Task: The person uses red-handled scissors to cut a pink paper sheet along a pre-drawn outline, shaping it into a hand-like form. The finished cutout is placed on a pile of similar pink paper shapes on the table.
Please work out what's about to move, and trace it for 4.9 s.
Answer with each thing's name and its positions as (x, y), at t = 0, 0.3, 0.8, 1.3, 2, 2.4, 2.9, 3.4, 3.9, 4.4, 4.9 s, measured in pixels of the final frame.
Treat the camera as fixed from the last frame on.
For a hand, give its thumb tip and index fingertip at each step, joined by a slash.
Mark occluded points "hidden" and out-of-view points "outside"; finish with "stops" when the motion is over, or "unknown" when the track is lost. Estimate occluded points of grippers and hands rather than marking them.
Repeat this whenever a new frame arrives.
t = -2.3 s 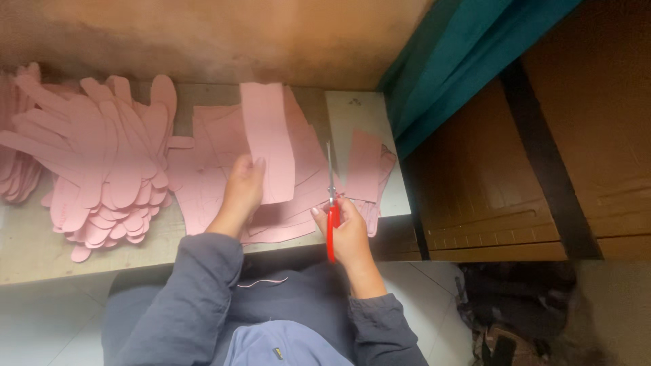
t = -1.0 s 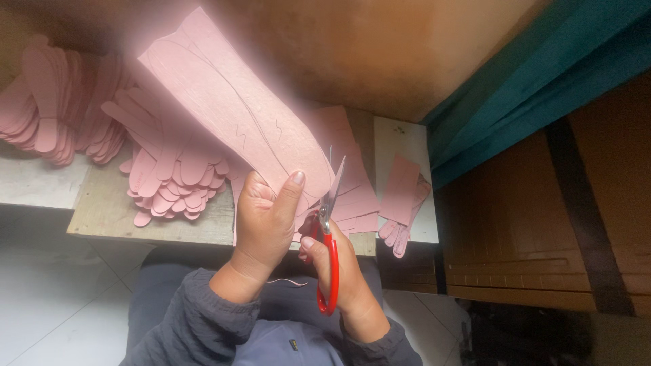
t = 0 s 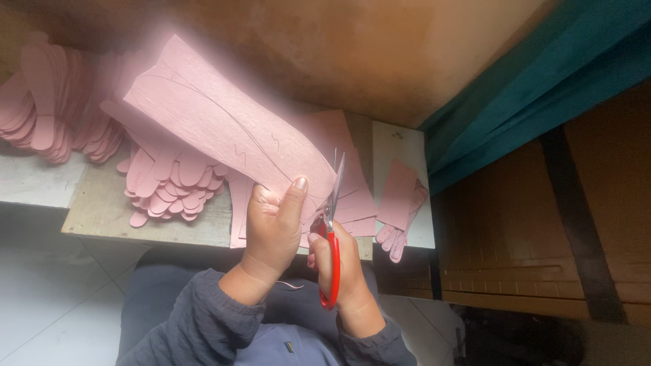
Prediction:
pink sheet with drawn outlines: (232, 127) (241, 121) (248, 120) (267, 125) (270, 129) (279, 134) (277, 136) (290, 139) (319, 158) (361, 151) (333, 154)
red-handled scissors: (329, 224) (334, 227) (338, 232) (337, 232) (337, 230) (338, 228) (335, 226) (336, 225) (365, 207) (392, 184) (366, 182)
left hand: (300, 185)/(296, 195) (302, 184)/(291, 195) (303, 186)/(294, 191) (307, 194)/(299, 195) (308, 193)/(307, 188) (310, 201)/(314, 187) (307, 198)/(309, 185) (310, 203)/(318, 187) (311, 221)/(322, 199) (271, 355)/(285, 326) (275, 278)/(291, 247)
right hand: (315, 236)/(311, 242) (318, 241)/(318, 248) (324, 246)/(325, 254) (326, 248)/(324, 253) (324, 245)/(324, 255) (326, 243)/(324, 250) (323, 241)/(324, 254) (324, 238)/(321, 247) (350, 221)/(336, 206) (359, 197)/(356, 176) (336, 199)/(333, 176)

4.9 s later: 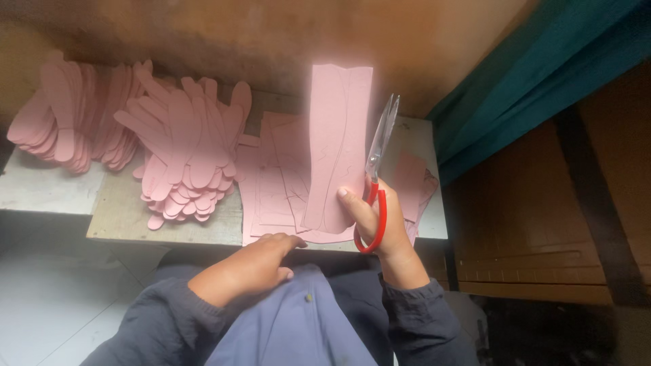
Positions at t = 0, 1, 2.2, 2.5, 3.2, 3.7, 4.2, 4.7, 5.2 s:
pink sheet with drawn outlines: (338, 148) (285, 222) (297, 250) (301, 251) (308, 254) (305, 253) (305, 255) (292, 261) (285, 264)
red-handled scissors: (372, 175) (342, 222) (341, 220) (343, 221) (346, 221) (345, 222) (346, 223) (346, 228) (351, 233)
left hand: (289, 274)/(303, 243) (272, 159)/(283, 159) (298, 191)/(303, 183) (302, 192)/(304, 188) (308, 194)/(308, 193) (307, 194)/(305, 193) (307, 196)/(304, 195) (305, 205)/(306, 199) (303, 210)/(305, 201)
right hand: (343, 193)/(339, 170) (328, 242)/(318, 236) (334, 232)/(315, 217) (336, 227)/(316, 219) (337, 228)/(321, 218) (335, 228)/(329, 243) (340, 224)/(337, 251) (337, 235)/(339, 253) (342, 241)/(348, 256)

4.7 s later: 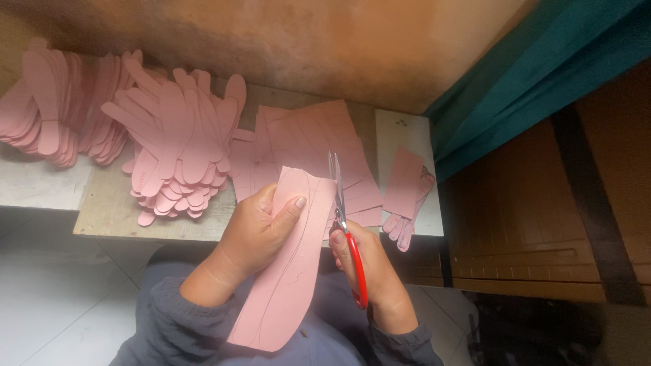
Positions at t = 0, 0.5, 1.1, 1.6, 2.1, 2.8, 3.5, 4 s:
pink sheet with drawn outlines: (288, 259) (280, 263) (267, 268) (291, 256) (286, 128) (233, 94) (263, 110) (265, 109)
red-handled scissors: (343, 226) (347, 231) (358, 222) (367, 200) (394, 173) (366, 196) (334, 231) (333, 230)
left hand: (301, 202)/(302, 196) (299, 208)/(301, 198) (301, 221)/(304, 215) (289, 219)/(280, 173) (344, 209)/(331, 207) (305, 180)/(309, 178) (314, 191)/(318, 189) (313, 191)/(315, 190)
right hand: (334, 233)/(335, 251) (339, 239)/(344, 254) (345, 230)/(346, 245) (346, 221)/(345, 213) (355, 177)/(351, 166) (341, 213)/(337, 205) (322, 245)/(316, 241) (319, 244)/(318, 245)

